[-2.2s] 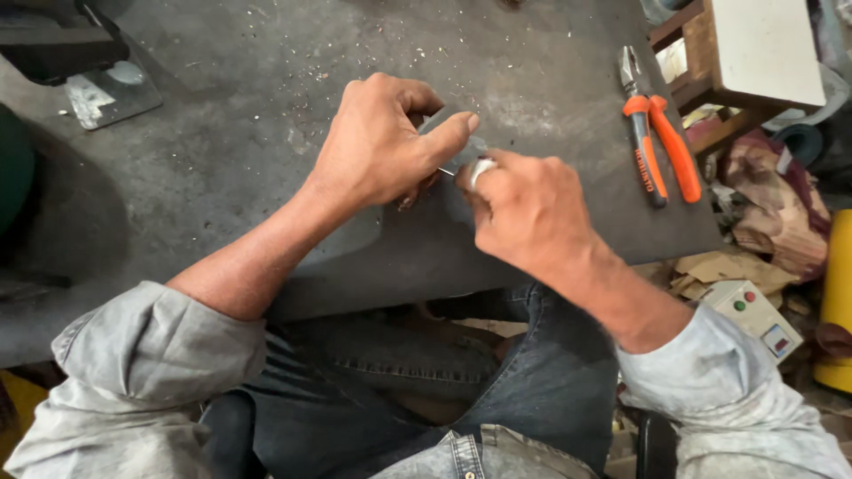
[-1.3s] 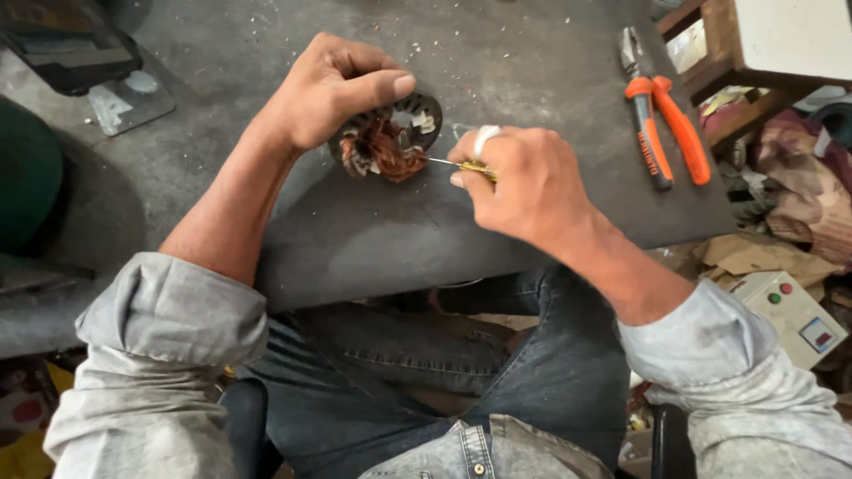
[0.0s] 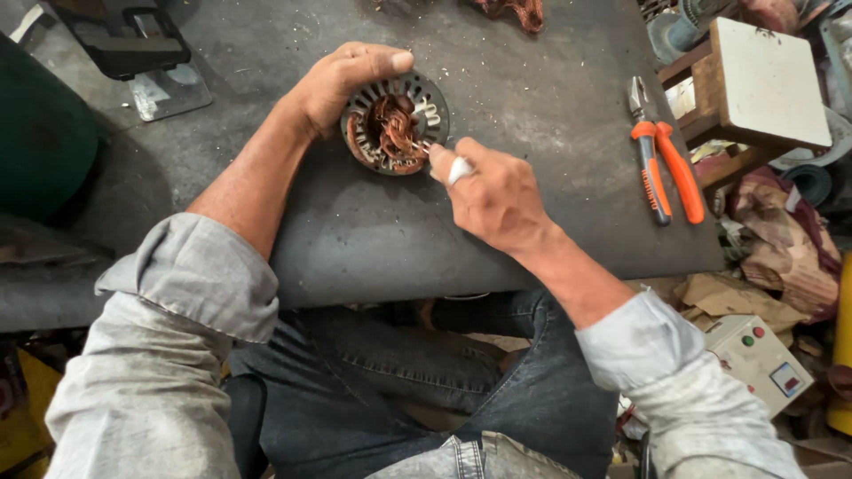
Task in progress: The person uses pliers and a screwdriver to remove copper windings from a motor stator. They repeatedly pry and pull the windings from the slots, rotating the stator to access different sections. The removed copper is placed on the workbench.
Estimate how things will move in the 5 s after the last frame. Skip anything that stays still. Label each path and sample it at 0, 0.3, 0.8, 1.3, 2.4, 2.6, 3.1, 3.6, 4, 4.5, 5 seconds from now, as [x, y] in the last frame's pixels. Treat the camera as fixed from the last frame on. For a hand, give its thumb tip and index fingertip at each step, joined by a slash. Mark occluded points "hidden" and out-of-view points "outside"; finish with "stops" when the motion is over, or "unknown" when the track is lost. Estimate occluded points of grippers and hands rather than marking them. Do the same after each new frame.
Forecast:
round motor stator with copper windings: [395, 124] [419, 146] [428, 157] [426, 161] [426, 159] [431, 164] [434, 171] [435, 180] [428, 171] stops
small yellow-handled screwdriver: [429, 150] [448, 180] [492, 210] [520, 225] [525, 148] stops
orange-handled pliers: [656, 146] [656, 146] [656, 146] [656, 146] [665, 167] [603, 255] [499, 263] [492, 253] [469, 255] [473, 250] [477, 245]
left hand: [404, 60]/[403, 86] [440, 106]/[425, 114] [455, 128]/[442, 123] [448, 143]/[438, 136] [458, 137]/[452, 136] [462, 152]/[460, 140] [465, 171]/[470, 148] [472, 182]/[468, 162] [461, 149]/[457, 143] [457, 149]/[450, 144] [457, 143]/[449, 135]
right hand: [437, 169]/[437, 153] [435, 182]/[450, 166] [471, 201]/[490, 195] [513, 226]/[527, 216] [676, 190]/[675, 191] [640, 312]/[606, 282] [542, 324]/[507, 279] [532, 292]/[508, 273] [483, 317]/[486, 275] [477, 319]/[481, 292] [482, 317]/[480, 283]

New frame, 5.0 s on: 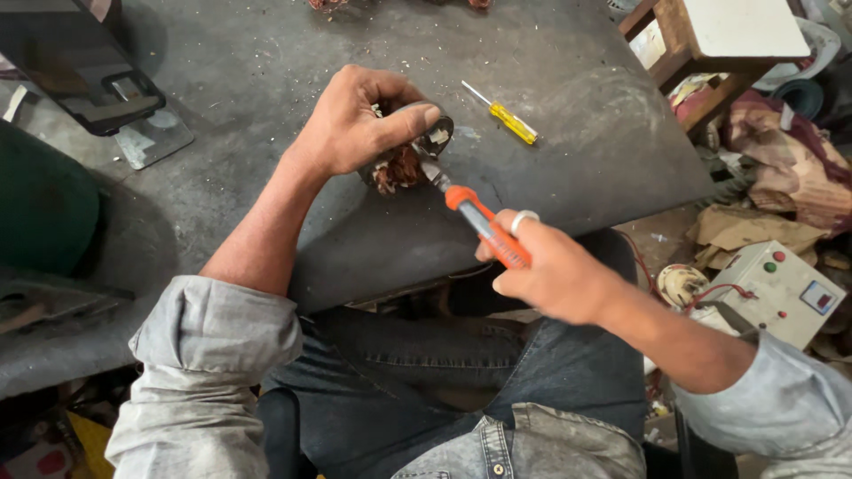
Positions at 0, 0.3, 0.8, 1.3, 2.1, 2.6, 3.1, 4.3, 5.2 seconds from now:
round motor stator with copper windings: [407, 149] [407, 148] [420, 157] [409, 148] [397, 140] [400, 147] [400, 142] [396, 164] [392, 199]
small yellow-handled screwdriver: [501, 114] [501, 114] [501, 114] [501, 114] [501, 114] [501, 114] [501, 114] [530, 133] [441, 221]
orange-handled pliers: [474, 213] [465, 204] [466, 213] [459, 209] [450, 205] [463, 212] [534, 236] [590, 114] [590, 114]
left hand: [434, 119]/[427, 114] [433, 118]/[426, 114] [449, 141]/[446, 135] [438, 114]/[431, 115] [407, 90]/[386, 118] [414, 112]/[401, 126] [412, 110]/[418, 106] [393, 142]/[416, 154] [421, 169]/[424, 170]
right hand: [494, 282]/[485, 249] [491, 269]/[484, 248] [481, 274]/[482, 251] [482, 257]/[478, 235] [469, 254]/[464, 234] [483, 268]/[475, 233] [577, 307]/[549, 274] [528, 143]/[526, 122] [455, 243]/[444, 220]

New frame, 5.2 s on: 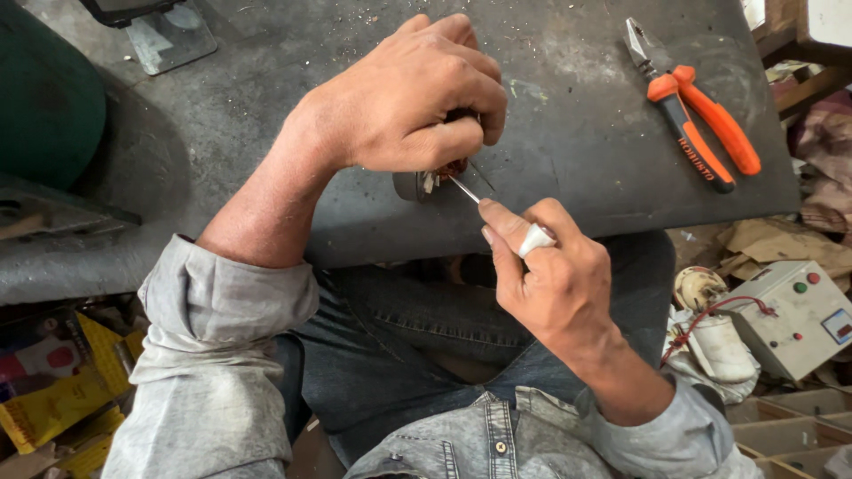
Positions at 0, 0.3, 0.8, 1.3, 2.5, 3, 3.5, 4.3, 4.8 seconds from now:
round motor stator with copper windings: [429, 168] [431, 171] [431, 158] [430, 151] [437, 131] [442, 113] [443, 104] [444, 105] [439, 99]
small yellow-handled screwdriver: [479, 202] [482, 193] [499, 200] [469, 189] [530, 226] [537, 167] [533, 163] [540, 129] [491, 127]
left hand: [469, 139]/[470, 139] [472, 145]/[463, 145] [462, 112]/[461, 127] [461, 97]/[462, 114] [499, 52]/[409, 57] [510, 58]/[460, 57] [505, 50]/[468, 60] [485, 85]/[460, 49] [478, 74]/[469, 60]
right hand: [489, 230]/[483, 202] [498, 209]/[484, 198] [479, 203]/[465, 179] [480, 206]/[468, 179] [519, 223]/[531, 201] [523, 157]/[528, 139] [519, 154]/[524, 132] [523, 138]/[517, 120] [485, 136]/[495, 122]

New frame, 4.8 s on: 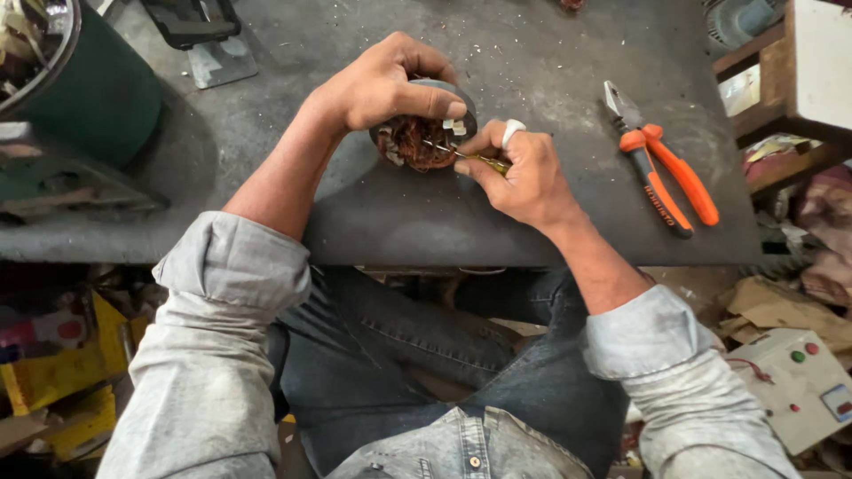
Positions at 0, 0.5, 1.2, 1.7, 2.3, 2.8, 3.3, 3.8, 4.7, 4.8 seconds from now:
round motor stator with copper windings: [422, 128] [438, 125] [443, 134] [432, 128] [421, 123] [422, 128] [425, 123] [415, 112] [417, 122] [419, 122]
small yellow-handled screwdriver: [474, 158] [510, 145] [562, 125] stops
orange-handled pliers: [652, 156] [652, 156] [652, 156] [652, 156] [648, 150] [492, 265] [484, 225] [469, 205] [468, 206] [475, 211]
left hand: [454, 110]/[451, 99] [473, 95]/[455, 92] [529, 122]/[511, 87] unknown
right hand: [460, 163]/[471, 152] [424, 188]/[426, 153] [421, 355]/[427, 341] outside [638, 173]/[665, 174] [516, 326]/[493, 273] [519, 270]/[491, 243] [482, 260]/[484, 234] stops

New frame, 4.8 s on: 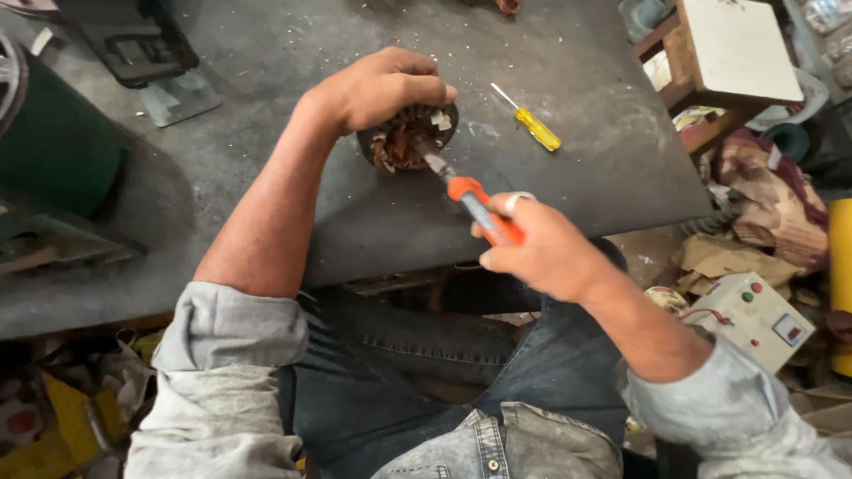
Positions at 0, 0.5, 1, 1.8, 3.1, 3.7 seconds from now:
round motor stator with copper windings: [407, 129] [409, 130] [413, 133] [414, 131] [417, 126] [427, 120]
orange-handled pliers: [477, 204] [464, 192] [450, 182] [603, 164] [610, 85] [610, 85]
left hand: [448, 91]/[441, 97] [449, 93]/[437, 93] [453, 99]/[436, 95] [455, 107]/[439, 99] [466, 75]/outside [452, 115]/[449, 70]
right hand: [495, 251]/[481, 221] [475, 232]/[468, 205] [458, 228]/[467, 215] [618, 198]/[595, 184] [458, 52]/[442, 34] [445, 92]/[424, 64]

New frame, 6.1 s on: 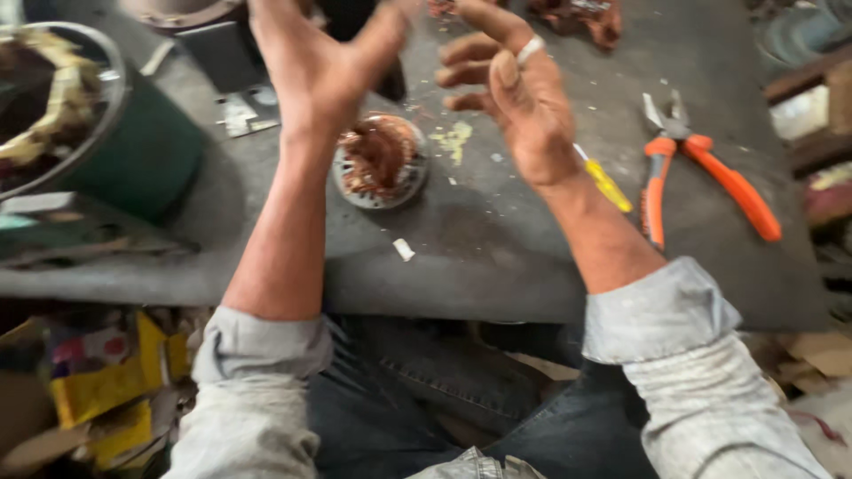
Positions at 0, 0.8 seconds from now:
black smartphone: [362, 33] [542, 51]
left hand: [400, 2]/outside [357, 78]/[347, 68]
right hand: [508, 67]/[474, 15] outside/[520, 14]

